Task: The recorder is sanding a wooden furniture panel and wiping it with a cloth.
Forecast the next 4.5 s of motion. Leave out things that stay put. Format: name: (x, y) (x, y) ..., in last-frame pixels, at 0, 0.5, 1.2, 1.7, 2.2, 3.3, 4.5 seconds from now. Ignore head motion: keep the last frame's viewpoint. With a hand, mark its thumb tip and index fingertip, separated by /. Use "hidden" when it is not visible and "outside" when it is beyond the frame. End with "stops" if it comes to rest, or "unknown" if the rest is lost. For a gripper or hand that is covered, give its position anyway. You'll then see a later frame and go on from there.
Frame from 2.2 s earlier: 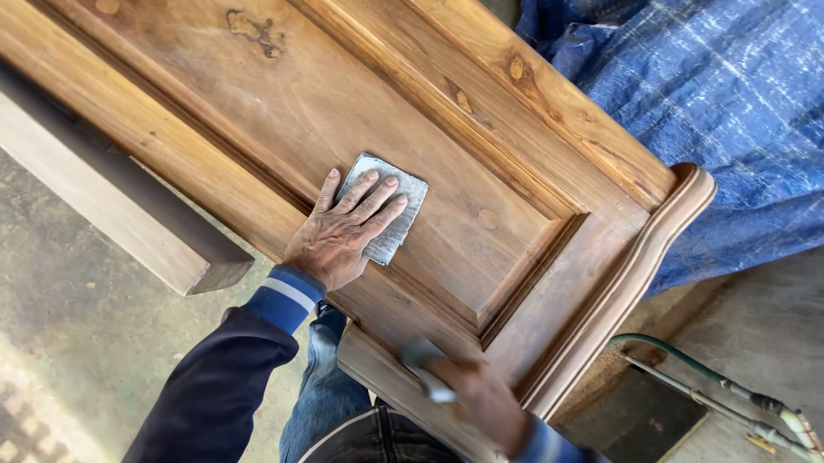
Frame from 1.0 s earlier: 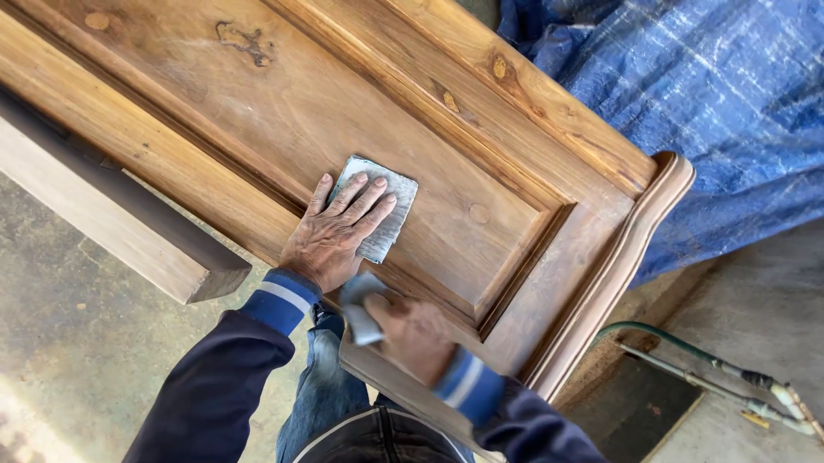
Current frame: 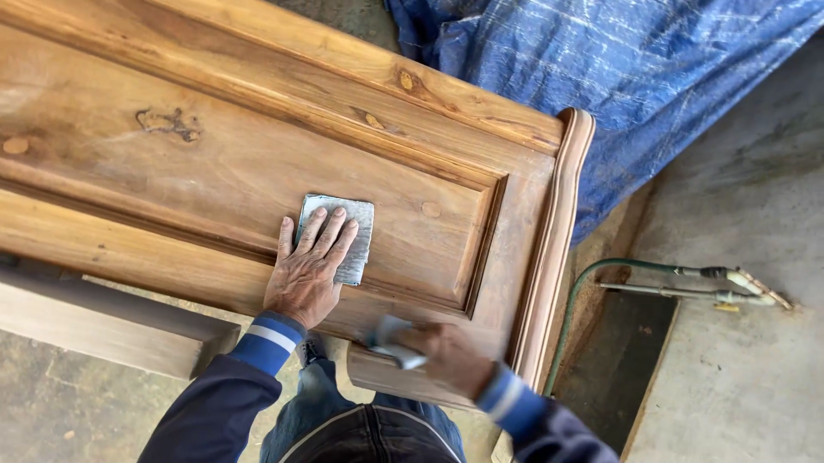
grey folded sandpaper sheet: (335, 237) (331, 238) (328, 244) (321, 256) (323, 253) (308, 262) (219, 193)
small pale blue sandpaper piece: (395, 341) (404, 346) (491, 317) (529, 184) (513, 217) (506, 202) (495, 243)
left hand: (338, 275)/(352, 222) (333, 280)/(349, 225) (326, 278)/(347, 228) (318, 292)/(344, 236) (320, 293)/(345, 238) (310, 300)/(325, 244) (207, 230)/(245, 175)
right hand: (422, 344)/(402, 335) (425, 354)/(399, 346) (485, 342)/(484, 328) (519, 204)/(523, 201) (512, 230)/(514, 237) (499, 214)/(496, 211) (473, 247)/(491, 236)

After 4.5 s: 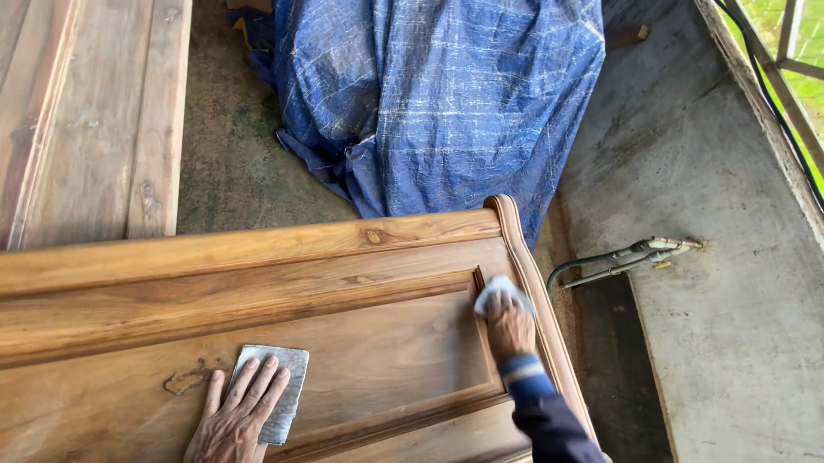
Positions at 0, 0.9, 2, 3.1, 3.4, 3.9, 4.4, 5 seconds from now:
grey folded sandpaper sheet: (268, 390) (372, 360) stops
small pale blue sandpaper piece: (502, 297) (490, 264) (491, 245) (494, 263) (500, 287) (508, 315) (508, 319) (521, 345)
left hand: (268, 429)/(287, 362) (378, 392)/(386, 336) (387, 393)/(389, 329) (385, 395)/(389, 333) (386, 391)/(391, 331) (380, 385)/(388, 330) (383, 389)/(390, 331) (390, 396)/(389, 332)
right hand: (487, 309)/(495, 293) (493, 273)/(496, 268) (495, 261)/(499, 254) (507, 286)/(503, 272) (508, 299)/(505, 287) (518, 325)/(512, 307) (515, 327)/(513, 310) (522, 351)/(520, 330)

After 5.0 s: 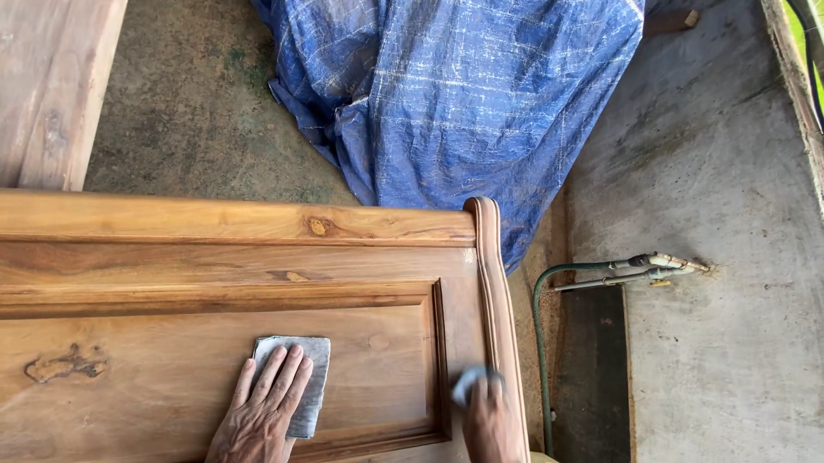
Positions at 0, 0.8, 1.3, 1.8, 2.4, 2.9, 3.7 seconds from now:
grey folded sandpaper sheet: (291, 383) (287, 388) (358, 407) (170, 394) (167, 381) (161, 372) (162, 373)
small pale blue sandpaper piece: (476, 385) (442, 279) (454, 294) (471, 341) (470, 343) (420, 327) (426, 342)
left hand: (300, 430)/(308, 358) (290, 431)/(307, 358) (349, 446)/(373, 382) (202, 421)/(220, 369) (206, 405)/(206, 356) (193, 409)/(179, 354) (191, 410)/(178, 355)
right hand: (476, 391)/(479, 368) (445, 310)/(439, 293) (452, 317)/(450, 299) (467, 364)/(466, 339) (457, 362)/(459, 349) (421, 363)/(422, 334) (428, 366)/(420, 343)

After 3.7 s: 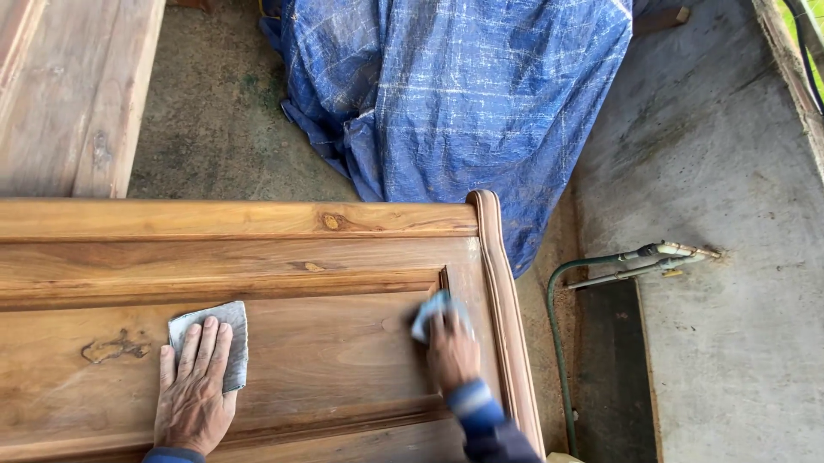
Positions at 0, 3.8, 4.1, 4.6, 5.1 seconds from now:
grey folded sandpaper sheet: (210, 345) (273, 254) (236, 265) (222, 267) (222, 269)
small pale blue sandpaper piece: (439, 316) (550, 324) (404, 256) (414, 258) (472, 253)
left hand: (235, 378)/(223, 328) (258, 280)/(282, 241) (226, 298)/(248, 251) (221, 296)/(236, 251) (219, 298)/(236, 251)
right hand: (442, 338)/(434, 317) (517, 367)/(504, 330) (398, 277)/(393, 253) (421, 275)/(415, 249) (448, 272)/(452, 245)

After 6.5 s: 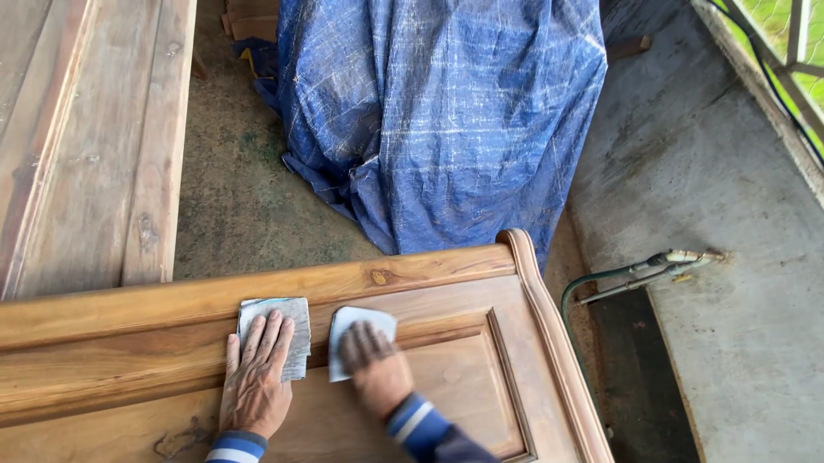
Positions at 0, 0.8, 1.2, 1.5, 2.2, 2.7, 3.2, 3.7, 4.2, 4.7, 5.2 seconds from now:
grey folded sandpaper sheet: (274, 337) (277, 337) (280, 339) (280, 338) (277, 341) (239, 360) (204, 390) (204, 389) (202, 394) (189, 398) (353, 328)
small pale blue sandpaper piece: (359, 340) (490, 287) (520, 283) (442, 308) (496, 285) (450, 299) (313, 320) (318, 336) (331, 337) (361, 328) (466, 289)
left hand: (276, 367)/(286, 319) (282, 368)/(290, 320) (281, 369)/(293, 317) (281, 370)/(292, 321) (279, 371)/(287, 323) (235, 400)/(250, 346) (209, 424)/(211, 369) (215, 426)/(217, 365) (210, 427)/(212, 371) (202, 432)/(199, 379) (354, 354)/(366, 312)
right hand: (373, 353)/(368, 325) (474, 302)/(474, 293) (506, 303)/(495, 279) (452, 328)/(436, 304) (482, 309)/(469, 284) (450, 327)/(438, 302) (323, 345)/(306, 316) (338, 358)/(318, 329) (345, 357)/(335, 329) (375, 348)/(363, 320) (470, 306)/(461, 290)

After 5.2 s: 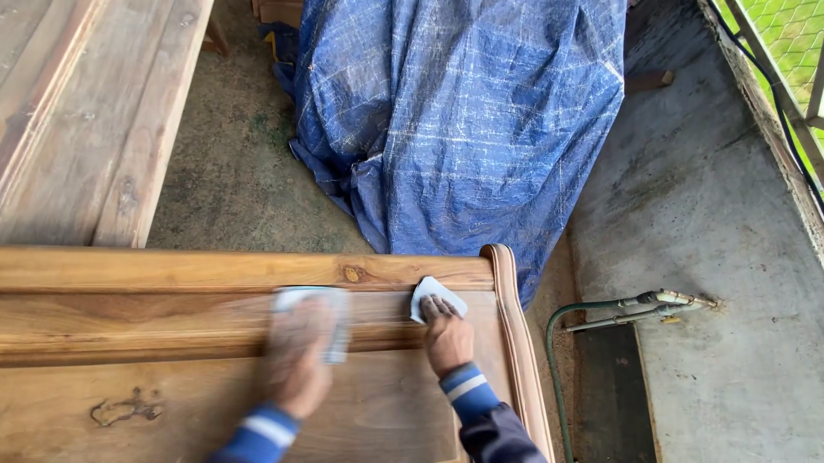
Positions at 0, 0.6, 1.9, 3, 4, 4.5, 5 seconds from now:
grey folded sandpaper sheet: (312, 324) (258, 340) (240, 348) stops
small pale blue sandpaper piece: (436, 301) (382, 316) (443, 298) (475, 296) (422, 299) (481, 291) (484, 312)
left hand: (308, 350)/(326, 310) (264, 372)/(283, 325) (248, 379)/(250, 323) (250, 382)/(251, 327) (247, 381)/(246, 326) (254, 385)/(253, 327) (249, 377)/(249, 327)
right hand: (438, 319)/(432, 301) (378, 343)/(375, 313) (418, 330)/(418, 310) (455, 315)/(455, 293) (396, 325)/(391, 302) (483, 307)/(482, 301) (483, 316)/(483, 304)

